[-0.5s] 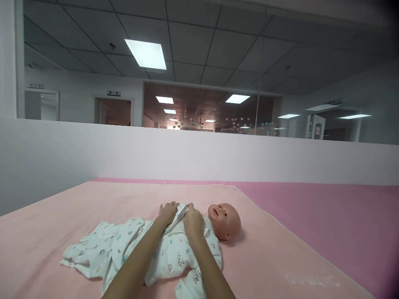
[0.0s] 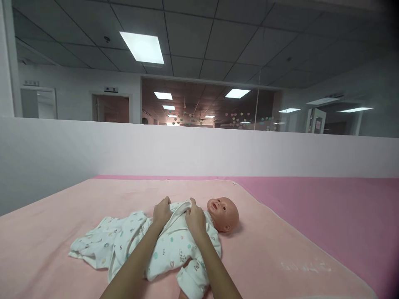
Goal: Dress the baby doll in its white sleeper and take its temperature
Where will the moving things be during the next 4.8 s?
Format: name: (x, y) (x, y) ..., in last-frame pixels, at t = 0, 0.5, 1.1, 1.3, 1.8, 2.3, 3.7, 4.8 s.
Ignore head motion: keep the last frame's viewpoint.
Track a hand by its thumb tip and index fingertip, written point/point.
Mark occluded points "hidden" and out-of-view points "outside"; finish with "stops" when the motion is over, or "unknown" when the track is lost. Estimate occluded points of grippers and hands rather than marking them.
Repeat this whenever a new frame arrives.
left hand: (172, 207)/(172, 205) (168, 213)/(171, 208) (170, 215)/(171, 207) stops
right hand: (191, 210)/(190, 201) (197, 215)/(192, 213) (223, 197)/(219, 198) (228, 197)/(225, 198) (234, 204)/(237, 209) (229, 202)/(222, 206) (229, 201)/(224, 200) (229, 201)/(223, 202)

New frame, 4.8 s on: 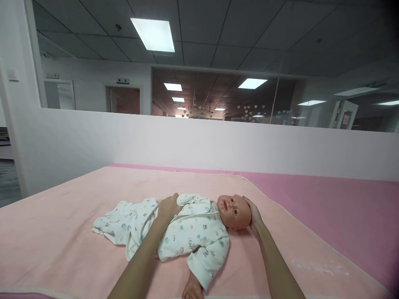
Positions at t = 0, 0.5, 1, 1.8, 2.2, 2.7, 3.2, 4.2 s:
thermometer with blue end: hidden hidden hidden hidden hidden hidden (213, 196) (197, 192)
left hand: (182, 204)/(178, 201) (181, 204)/(177, 201) (181, 203)/(180, 193) (195, 202)/(198, 205) (194, 196)/(195, 198) (196, 199)/(197, 198) (199, 205)/(201, 207) (185, 192)/(186, 187)
right hand: (240, 196)/(233, 196) (240, 196)/(234, 197) (247, 198)/(245, 197) (203, 211)/(202, 215) (202, 207)/(199, 208) (202, 204)/(200, 206) (224, 192)/(224, 190) (211, 197)/(212, 194)

